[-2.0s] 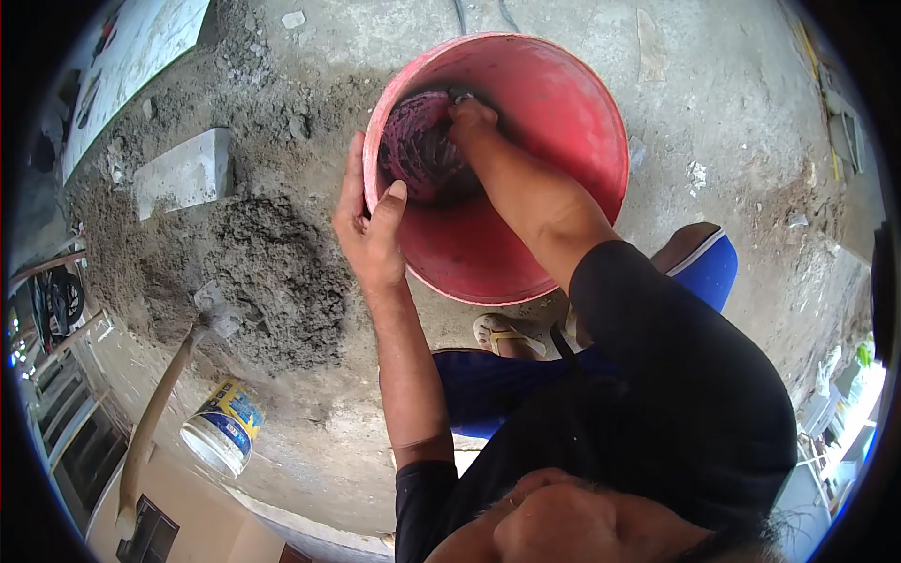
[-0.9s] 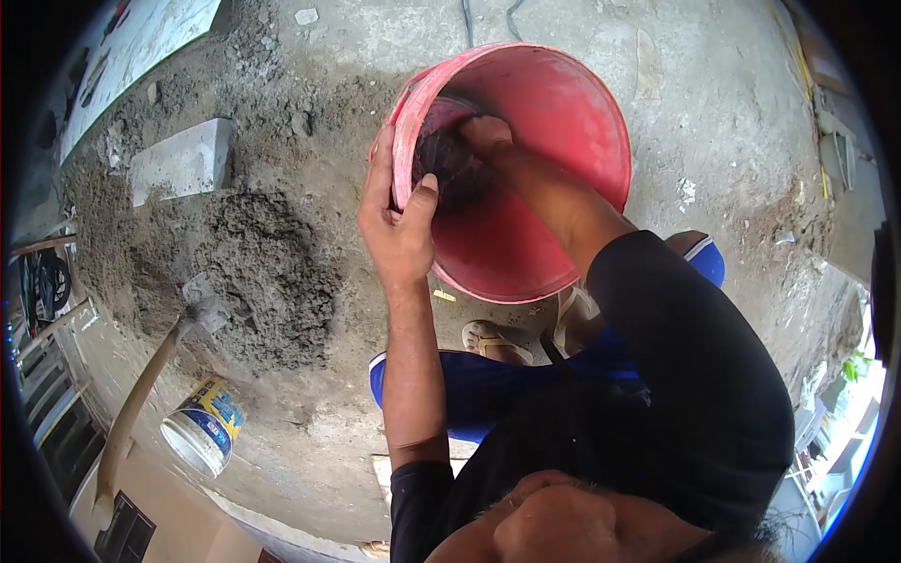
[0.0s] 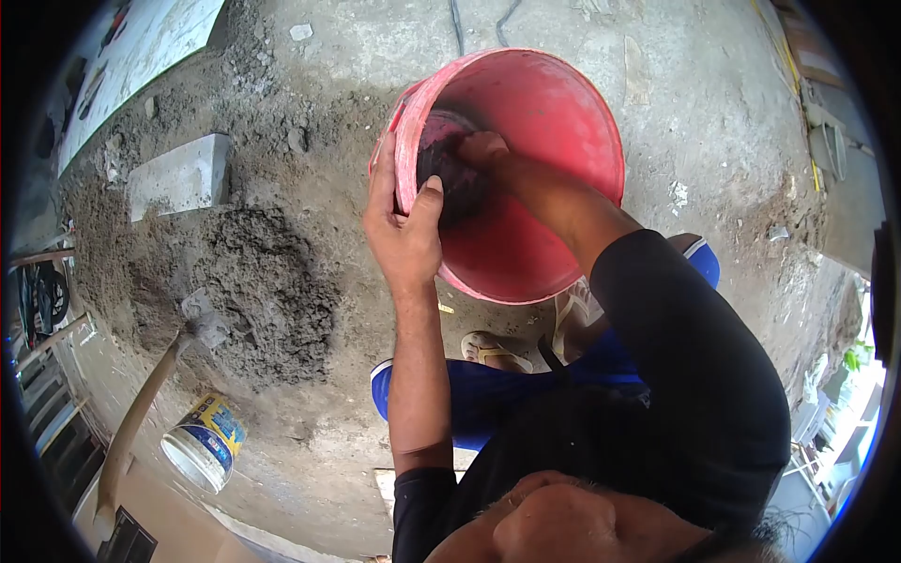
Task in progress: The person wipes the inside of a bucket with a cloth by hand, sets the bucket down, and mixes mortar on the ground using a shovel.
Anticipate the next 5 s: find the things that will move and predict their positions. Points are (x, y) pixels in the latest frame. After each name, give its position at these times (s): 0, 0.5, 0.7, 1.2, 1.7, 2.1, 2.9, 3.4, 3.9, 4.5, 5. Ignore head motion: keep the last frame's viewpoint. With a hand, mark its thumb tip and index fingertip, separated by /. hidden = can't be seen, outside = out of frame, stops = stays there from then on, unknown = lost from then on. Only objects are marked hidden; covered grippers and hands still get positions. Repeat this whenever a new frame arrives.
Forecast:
left hand: (433, 183)/(391, 138) (451, 198)/(410, 145) (447, 202)/(404, 147) (429, 197)/(386, 148) (426, 203)/(383, 150) (414, 196)/(371, 152) (409, 194)/(367, 150) (417, 194)/(374, 149) (418, 196)/(379, 147) (420, 194)/(379, 145) (435, 196)/(390, 144)
right hand: (463, 151)/(463, 147) (466, 156)/(468, 148) (459, 188)/(461, 185) (453, 167)/(450, 163) (444, 161)/(438, 162) (442, 175)/(432, 173) (402, 164)/(401, 153) (406, 179)/(393, 177) (429, 168)/(429, 171) (424, 198)/(416, 195) (426, 209)/(411, 202)

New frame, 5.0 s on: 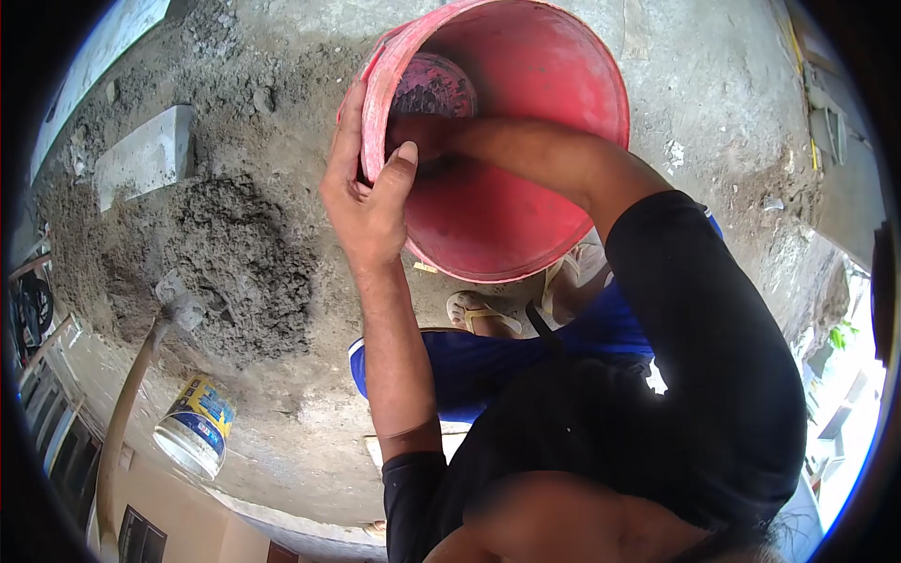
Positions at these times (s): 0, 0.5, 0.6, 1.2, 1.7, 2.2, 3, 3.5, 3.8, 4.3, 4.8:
red bucket with blue label: (493, 141) (504, 137) (503, 135) (491, 136) (479, 137) (477, 142) (477, 139) (476, 141) (481, 140) (479, 135) (466, 137)
left hand: (414, 147)/(357, 88) (419, 142)/(366, 80) (418, 142)/(364, 80) (403, 141)/(356, 83) (409, 138)/(358, 82) (423, 138)/(374, 77) (409, 138)/(359, 83) (404, 144)/(354, 89) (398, 145)/(347, 88) (393, 141)/(345, 87) (384, 149)/(341, 90)
right hand: (404, 164)/(388, 156) (389, 151)/(378, 147) (406, 159)/(395, 155) (421, 107)/(409, 107) (444, 97)/(439, 96) (469, 101)/(464, 98) (444, 140)/(441, 136) (436, 130)/(428, 125) (413, 107)/(391, 105) (404, 133)/(388, 126) (448, 148)/(439, 145)

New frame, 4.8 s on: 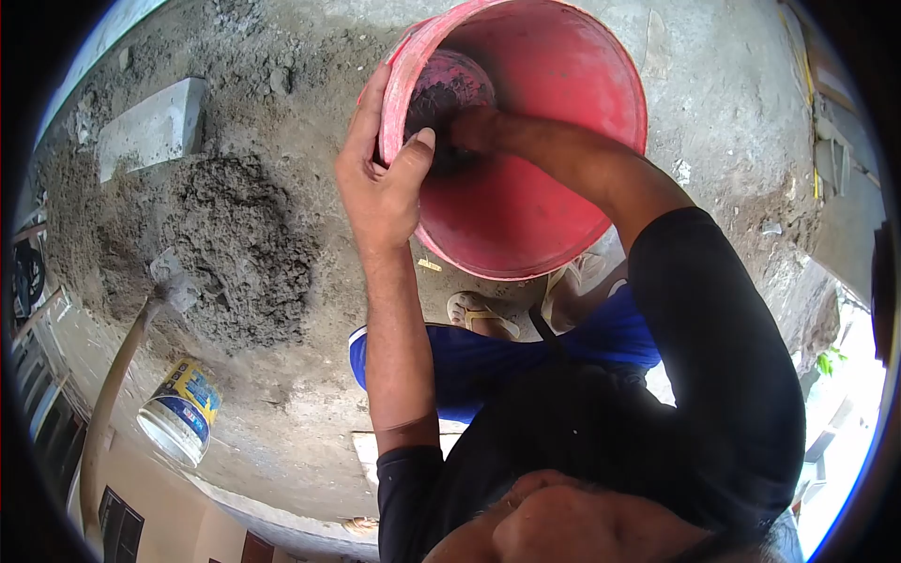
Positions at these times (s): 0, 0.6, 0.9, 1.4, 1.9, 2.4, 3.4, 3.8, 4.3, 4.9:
red bucket with blue label: (510, 137) (500, 123) (498, 122) (391, 129) (405, 113) (405, 157) (104, 159) (106, 172) (39, 239) (75, 179)
small gray wiping scrap: hidden (541, 123) (694, 80) (628, 148) (611, 143) (615, 137) (639, 132) (645, 133) (635, 127) (646, 133)
left hand: (428, 137)/(386, 72) (401, 134)/(359, 82) (384, 147)/(342, 100) (284, 201)/(239, 164) (280, 164)/(247, 139) (303, 240)/(270, 194) (168, 191)/(163, 183) (168, 199)/(159, 192) (100, 213)/(69, 216) (138, 184)/(111, 182)
right hand: (466, 147)/(457, 143) (570, 134)/(554, 106) (702, 99)/(703, 88) (633, 158)/(633, 142) (619, 152)/(616, 133) (624, 143)/(621, 129) (645, 141)/(646, 127) (653, 142)/(653, 126) (645, 136)/(645, 120) (657, 144)/(658, 127)

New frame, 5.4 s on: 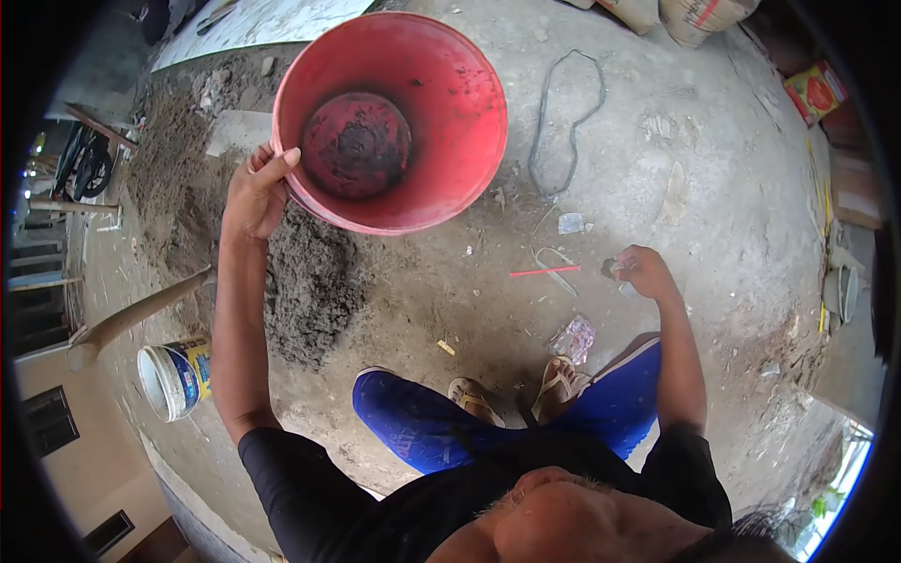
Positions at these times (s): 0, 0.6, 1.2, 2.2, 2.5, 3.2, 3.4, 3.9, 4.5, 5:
red bucket with blue label: (389, 124) (460, 203) (426, 209) (555, 249) stops
small gray wiping scrap: (614, 267) (638, 256) (679, 341) hidden hidden hidden hidden hidden hidden hidden
wooden-handled hoe-style shovel: (148, 305) (148, 305) (148, 305) (148, 305) (153, 322) (173, 277) (170, 195) (189, 212) (142, 253) (143, 286)
left hand: (290, 150)/(295, 137) (381, 223)/(386, 210) (352, 247)/(352, 238) (338, 386)/(361, 390) (143, 363)/(180, 362) (209, 287)/(211, 293) (193, 203)/(197, 207) (229, 236)/(231, 248) (180, 256)/(181, 263) (188, 290)/(188, 295)
right hand: (618, 276)/(622, 261) (646, 265)/(647, 256) (682, 341)/(681, 342) (662, 469)/(670, 470) (65, 391)/(72, 318) (246, 447)/(252, 404) (189, 371)/(208, 343) (172, 405)/(191, 384) (145, 363)/(154, 344) (192, 433)/(198, 407)

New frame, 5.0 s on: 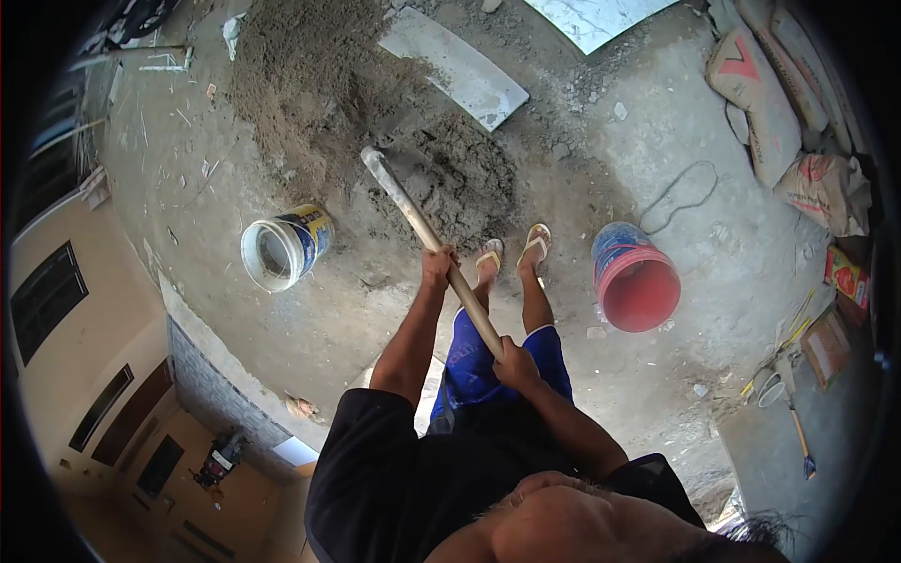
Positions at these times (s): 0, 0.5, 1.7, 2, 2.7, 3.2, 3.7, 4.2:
wooden-handled hoe-style shovel: (429, 241) (471, 225) (420, 213) (456, 246) (459, 242) (421, 246) (347, 218) (432, 262)
left hand: (453, 241)/(452, 245) (478, 231)/(475, 233) (447, 228)/(438, 222) (486, 254)/(480, 255) (488, 250)/(487, 250) (442, 249)/(441, 251) (360, 208)/(362, 212) (442, 259)/(436, 256)
right hand: (499, 356)/(502, 341) (512, 335)/(518, 321) (434, 334)/(447, 321) (554, 362)/(558, 351) (567, 345)/(569, 337) (506, 355)/(510, 345) (382, 278)/(396, 267) (543, 331)/(543, 321)

